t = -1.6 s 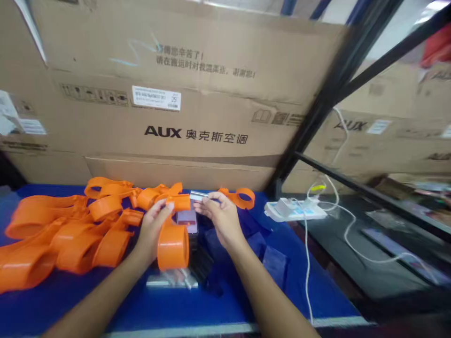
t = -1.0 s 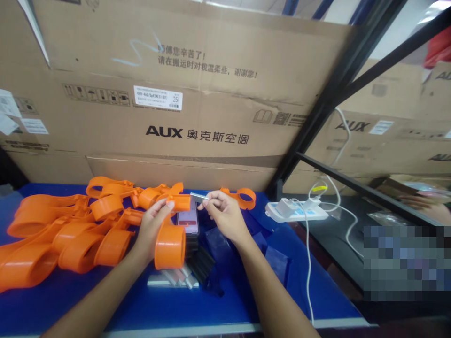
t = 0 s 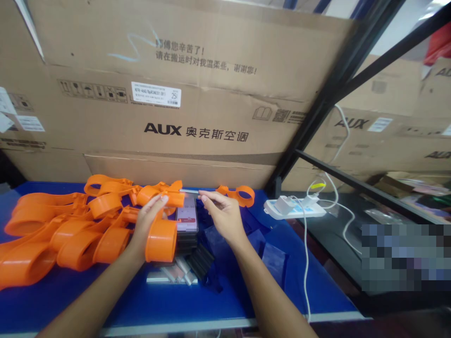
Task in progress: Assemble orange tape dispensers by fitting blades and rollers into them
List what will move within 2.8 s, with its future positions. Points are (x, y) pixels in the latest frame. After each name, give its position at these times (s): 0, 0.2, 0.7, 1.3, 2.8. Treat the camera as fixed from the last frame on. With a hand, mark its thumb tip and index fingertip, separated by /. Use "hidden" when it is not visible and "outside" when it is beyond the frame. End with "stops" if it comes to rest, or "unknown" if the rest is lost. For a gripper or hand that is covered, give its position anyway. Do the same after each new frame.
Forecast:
orange tape dispenser body: (162, 231) (164, 231) (168, 236) (161, 232) (175, 239)
silver metal blade: (190, 192) (191, 191) (184, 195) (172, 190) hidden
black roller: hidden hidden hidden (187, 235) (186, 200)
left hand: (170, 196)/(165, 204) (170, 197)/(164, 206) (177, 202)/(178, 201) (165, 196)/(159, 207) (180, 204)/(181, 201)
right hand: (203, 196)/(199, 192) (201, 197)/(197, 192) (194, 205)/(189, 198) (186, 241)/(186, 234) (194, 205)/(190, 197)

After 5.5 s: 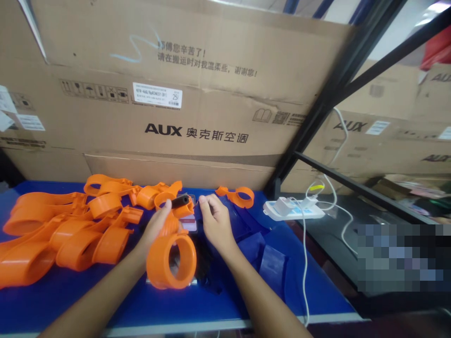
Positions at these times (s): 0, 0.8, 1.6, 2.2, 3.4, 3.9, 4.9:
orange tape dispenser body: (172, 248) (180, 239) (177, 243) (178, 237) (179, 237) (180, 237) (181, 249)
small blue plastic cap: hidden (200, 198) (201, 198) (195, 198) (191, 201) (191, 202) (191, 205)
left hand: (170, 198)/(175, 212) (174, 199)/(180, 207) (184, 210)/(181, 203) (183, 205)/(182, 199) (180, 203)/(179, 198) (181, 204)/(178, 199) (193, 212)/(195, 201)
right hand: (202, 196)/(201, 210) (194, 204)/(198, 192) (199, 199)/(200, 195) (195, 203)/(192, 194) (194, 210)/(186, 194) (194, 211)/(184, 197) (192, 205)/(192, 198)

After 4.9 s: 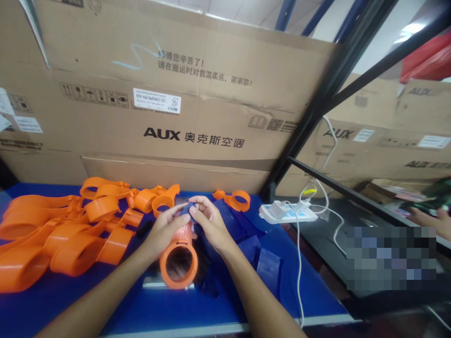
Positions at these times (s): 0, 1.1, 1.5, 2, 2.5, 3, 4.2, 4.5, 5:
orange tape dispenser body: (179, 252) (177, 249) (177, 250) (176, 248) (172, 248) (173, 241) (197, 220) (195, 221) (183, 201)
small blue plastic cap: (189, 208) (187, 207) (187, 209) (186, 207) (174, 205) (169, 201) hidden hidden hidden
blue plastic guard: (269, 269) (269, 269) (268, 279) (278, 264) (210, 216) (199, 204) (196, 200) (195, 201) (194, 206)
left hand: (191, 215)/(193, 204) (185, 206)/(187, 205) (187, 208)/(187, 204) (184, 205)/(187, 201) (169, 201)/(184, 197) (168, 197)/(187, 197) (180, 207)/(175, 195) (178, 208)/(174, 190) (180, 206)/(173, 190)
right hand: (190, 208)/(190, 201) (231, 209)/(231, 211) (266, 263)/(265, 244) (267, 242)/(260, 233) (197, 198)/(194, 190) (195, 200)/(190, 188) (199, 210)/(196, 197) (198, 213)/(195, 196) (192, 221)/(192, 195)

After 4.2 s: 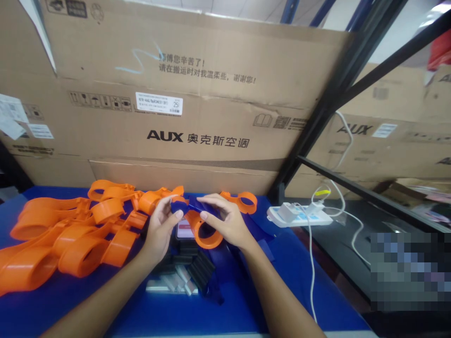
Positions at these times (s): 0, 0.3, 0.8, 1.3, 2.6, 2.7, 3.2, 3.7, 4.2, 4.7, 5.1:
orange tape dispenser body: (199, 223) (197, 224) (185, 203) (183, 203) (196, 201) (203, 197) (212, 193) (190, 202) (171, 205) (168, 205) (165, 206)
orange tape dispenser body: (169, 202) (169, 202) (169, 202) (169, 202) (169, 202) (169, 202) (165, 200) (156, 188) (146, 178) (150, 183) (153, 184)
black roller: hidden hidden hidden hidden (198, 186) (208, 182) (218, 181) hidden hidden hidden hidden
blue plastic guard: (192, 206) (190, 206) (191, 211) (189, 212) (202, 179) (211, 175) (221, 177) hidden hidden hidden hidden
left hand: (182, 210)/(177, 198) (180, 211)/(176, 192) (182, 209)/(175, 192) (181, 207)/(173, 198) (196, 225)/(187, 194) (190, 223)/(188, 198) (172, 213)/(173, 214) (166, 204)/(170, 193) (165, 204)/(169, 189) (169, 206)/(174, 193) (170, 206)/(174, 193)
right hand: (201, 213)/(198, 200) (200, 216)/(197, 198) (195, 224)/(194, 197) (196, 223)/(194, 198) (194, 211)/(201, 190) (202, 202)/(208, 188) (213, 194)/(215, 184) (200, 196)/(192, 195) (168, 193)/(168, 194) (162, 202)/(168, 199) (166, 201)/(170, 197)

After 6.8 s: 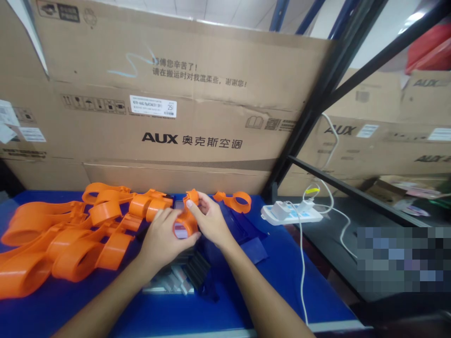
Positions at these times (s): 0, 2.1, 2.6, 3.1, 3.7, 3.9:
orange tape dispenser body: (186, 220) (161, 221) (171, 230) (173, 232) (175, 234) (177, 232)
silver metal blade: hidden hidden (201, 214) (201, 198) stops
left hand: (194, 232)/(184, 211) (155, 197)/(166, 208) (167, 204)/(175, 216) unknown
right hand: (190, 200)/(190, 193) (179, 272)/(178, 273) (204, 204)/(202, 201) (208, 196)/(209, 191) stops

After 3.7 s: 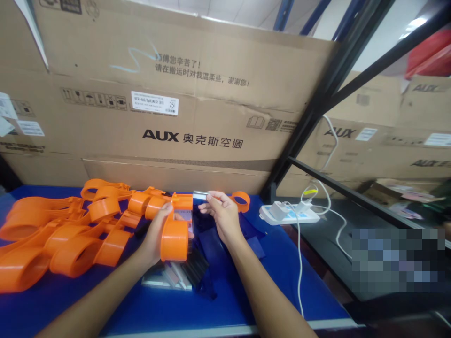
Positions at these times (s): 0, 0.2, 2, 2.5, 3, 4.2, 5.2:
orange tape dispenser body: (175, 232) (176, 230) hidden hidden hidden (170, 234) (182, 244)
silver metal blade: (200, 196) (199, 197) (189, 196) (183, 196) hidden (180, 195) (188, 200)
black roller: hidden hidden hidden hidden (193, 237) (199, 202) (192, 205)
right hand: (207, 195)/(209, 193) (206, 195)/(208, 193) (198, 202)/(196, 195) (196, 204)/(192, 197) (191, 242)/(189, 241) (202, 210)/(204, 206) (200, 211)/(199, 204)

